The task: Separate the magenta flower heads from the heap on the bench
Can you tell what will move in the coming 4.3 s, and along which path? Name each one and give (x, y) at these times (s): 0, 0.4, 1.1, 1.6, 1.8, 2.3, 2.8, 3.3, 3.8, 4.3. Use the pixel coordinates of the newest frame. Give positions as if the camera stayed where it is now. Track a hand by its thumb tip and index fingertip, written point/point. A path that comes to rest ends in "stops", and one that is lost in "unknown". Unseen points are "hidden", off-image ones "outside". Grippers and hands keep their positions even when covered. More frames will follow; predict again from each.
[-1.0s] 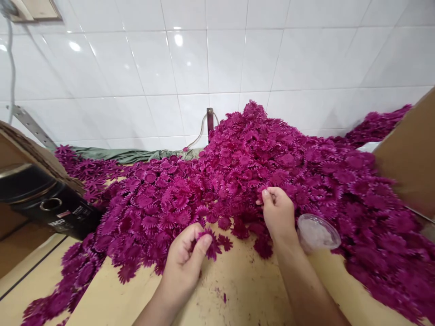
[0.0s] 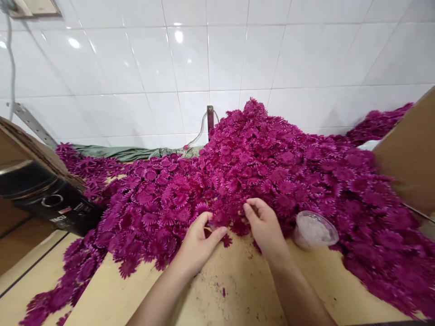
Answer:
small bunch of magenta flower heads: (212, 224) (218, 219) (220, 211) (219, 211) (217, 210) (220, 211) (213, 208) (216, 211) (207, 205) (208, 204)
left hand: (223, 226)/(217, 227) (225, 218)/(223, 222) (230, 218)/(224, 213) (226, 220)/(220, 209) (226, 218)/(222, 211) (227, 218)/(222, 211) (220, 219)/(213, 207) (226, 216)/(220, 216) (208, 209)/(206, 208) (210, 211)/(210, 207)
right hand: (246, 203)/(245, 207) (233, 220)/(233, 219) (224, 229)/(227, 225) (226, 227)/(225, 211) (229, 227)/(231, 217) (235, 211)/(237, 221) (234, 214)/(232, 205) (218, 227)/(216, 238) (216, 226)/(217, 224) (242, 206)/(241, 211)

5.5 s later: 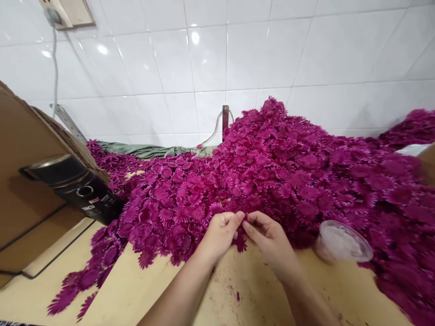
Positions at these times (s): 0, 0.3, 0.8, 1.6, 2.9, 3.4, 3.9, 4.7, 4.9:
small bunch of magenta flower heads: (241, 224) (246, 215) (228, 208) (167, 164) hidden hidden hidden hidden hidden
magenta flower head: hidden hidden hidden hidden (346, 235) (271, 219) (245, 215) hidden hidden
left hand: (247, 211)/(236, 233) (257, 219)/(245, 224) (233, 212)/(233, 210) (166, 164)/(167, 163) (288, 229)/(296, 233) (284, 229)/(271, 240) (241, 219)/(241, 214) (233, 201)/(236, 205) (226, 189)/(230, 194)
right hand: (242, 221)/(245, 226) (273, 201)/(274, 199) (255, 214)/(252, 211) (258, 225)/(252, 225) (353, 230)/(347, 234) (267, 223)/(258, 218) (249, 211)/(248, 222) (240, 217)/(241, 223) (245, 218)/(252, 232)

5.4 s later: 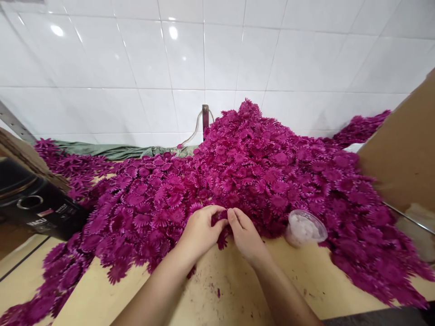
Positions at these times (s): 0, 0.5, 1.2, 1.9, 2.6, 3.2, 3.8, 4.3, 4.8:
small bunch of magenta flower heads: (220, 216) (224, 215) (226, 216) (221, 213) (218, 219) (199, 231) (213, 216) (208, 206) (212, 213)
left hand: (224, 220)/(230, 212) (219, 209)/(225, 213) (231, 216)/(233, 216) (226, 215)/(222, 225) (225, 222)/(225, 223) (204, 236)/(206, 241) (222, 217)/(225, 221) (215, 210)/(214, 207) (215, 215)/(216, 206)
right hand: (229, 210)/(227, 222) (223, 219)/(223, 228) (231, 208)/(234, 226) (228, 213)/(225, 213) (226, 209)/(225, 212) (236, 176)/(235, 181) (220, 199)/(234, 214) (225, 210)/(223, 197) (221, 210)/(219, 208)

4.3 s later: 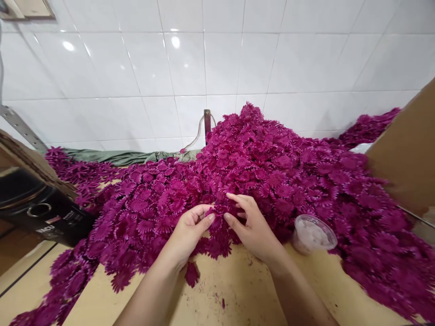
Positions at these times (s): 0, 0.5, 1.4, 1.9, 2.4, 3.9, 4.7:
small bunch of magenta flower heads: (211, 212) (215, 218) (206, 206) (220, 214) (218, 222) (199, 221) (203, 217)
left hand: (218, 216)/(217, 213) (218, 221)/(219, 211) (212, 211)/(209, 199) (223, 208)/(218, 224) (223, 226)/(226, 211) (221, 212)/(223, 220) (224, 212)/(220, 230)
right hand: (228, 215)/(226, 202) (225, 216)/(223, 213) (239, 207)/(240, 210) (221, 220)/(219, 218) (244, 203)/(243, 189) (220, 219)/(216, 217) (221, 221)/(222, 223)

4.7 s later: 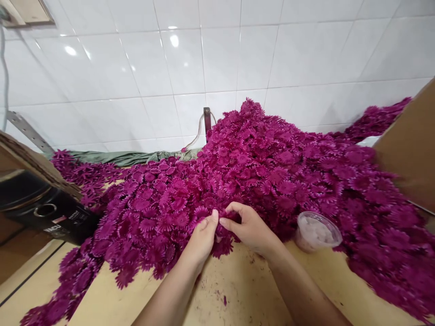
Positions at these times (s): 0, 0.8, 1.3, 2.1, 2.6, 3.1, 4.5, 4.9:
small bunch of magenta flower heads: (203, 216) (204, 212) (218, 224) (214, 223) (213, 220) (215, 224) (208, 217) (215, 229)
left hand: (224, 210)/(221, 228) (221, 206)/(220, 224) (232, 225)/(229, 231) (224, 218)/(220, 230) (218, 210)/(211, 228) (228, 226)/(226, 230) (222, 216)/(217, 235) (228, 227)/(224, 238)
right hand: (221, 219)/(222, 221) (223, 218)/(219, 214) (249, 192)/(247, 188) (242, 198)/(243, 200) (216, 227)/(216, 221) (246, 195)/(244, 191) (223, 227)/(221, 228) (251, 199)/(246, 195)

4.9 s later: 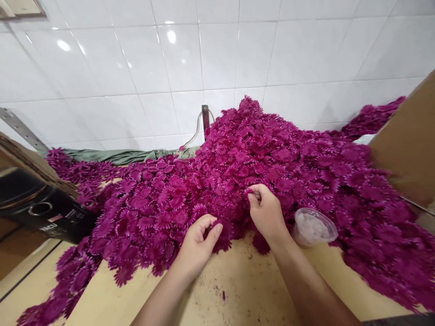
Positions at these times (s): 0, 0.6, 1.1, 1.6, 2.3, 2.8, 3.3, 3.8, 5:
small bunch of magenta flower heads: (213, 225) (208, 215) (212, 226) (213, 222) (207, 221) (211, 217) (210, 217) (210, 219) (212, 214)
left hand: (226, 223)/(222, 235) (221, 211)/(216, 233) (223, 225)/(224, 226) (223, 213)/(213, 230) (218, 220)/(211, 226) (222, 219)/(216, 218) (217, 213)/(213, 214) (218, 223)/(215, 210) (215, 212)/(215, 205)
right hand: (249, 196)/(243, 192) (220, 228)/(222, 227) (244, 201)/(238, 193) (218, 229)/(219, 225) (234, 203)/(229, 195) (231, 207)/(227, 205) (213, 223)/(213, 218) (232, 198)/(234, 201) (214, 219)/(219, 222)

